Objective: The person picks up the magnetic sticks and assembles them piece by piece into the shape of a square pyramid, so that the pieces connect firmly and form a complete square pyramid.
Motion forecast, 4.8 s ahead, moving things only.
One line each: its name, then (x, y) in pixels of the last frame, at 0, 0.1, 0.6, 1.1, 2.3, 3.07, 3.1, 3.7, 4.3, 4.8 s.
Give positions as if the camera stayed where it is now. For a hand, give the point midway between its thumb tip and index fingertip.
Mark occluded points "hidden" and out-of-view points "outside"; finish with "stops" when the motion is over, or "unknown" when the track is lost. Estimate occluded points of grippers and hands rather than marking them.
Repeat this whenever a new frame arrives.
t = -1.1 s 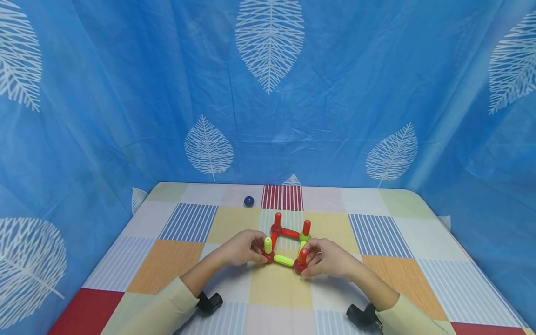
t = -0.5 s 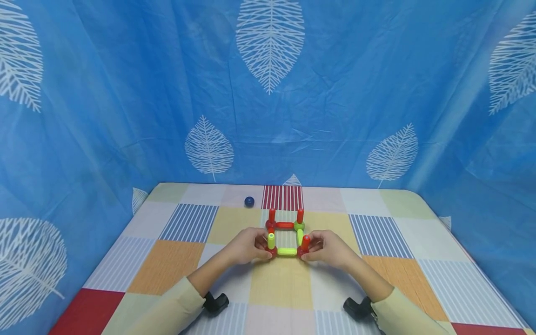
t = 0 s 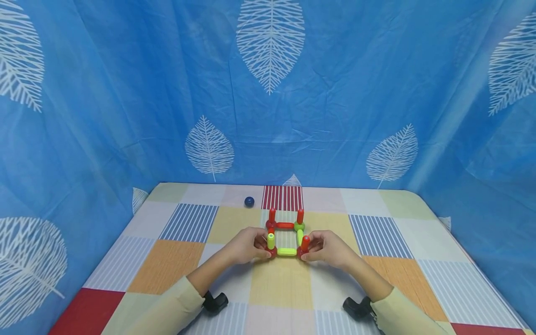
left hand: (272, 253) (272, 253) (272, 252) (272, 250) (276, 229) (281, 222) (281, 222) (282, 223) (256, 200) (253, 200)
right hand: (305, 255) (305, 255) (305, 255) (305, 254) (300, 228) (296, 224) (296, 224) (297, 224) (306, 236) (304, 250)

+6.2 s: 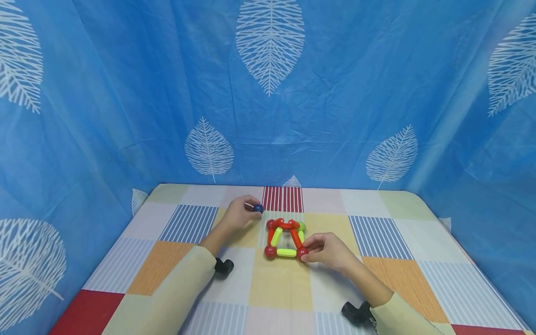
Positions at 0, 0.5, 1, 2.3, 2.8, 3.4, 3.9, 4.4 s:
dark blue magnetic ball: (259, 208) (268, 214) (276, 214) (287, 224) stops
left hand: (262, 210) (270, 215) (278, 214) (290, 225) (286, 227) (282, 240) stops
right hand: (304, 255) (304, 256) (304, 256) (303, 254) (302, 246) (299, 244) (299, 245) (296, 233)

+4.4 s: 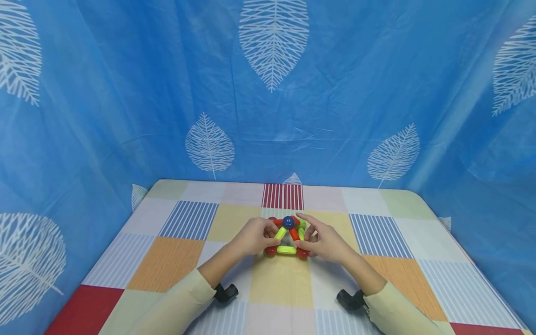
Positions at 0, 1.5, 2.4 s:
left hand: (282, 241) (274, 252) (273, 249)
right hand: (297, 231) (304, 254) (304, 253)

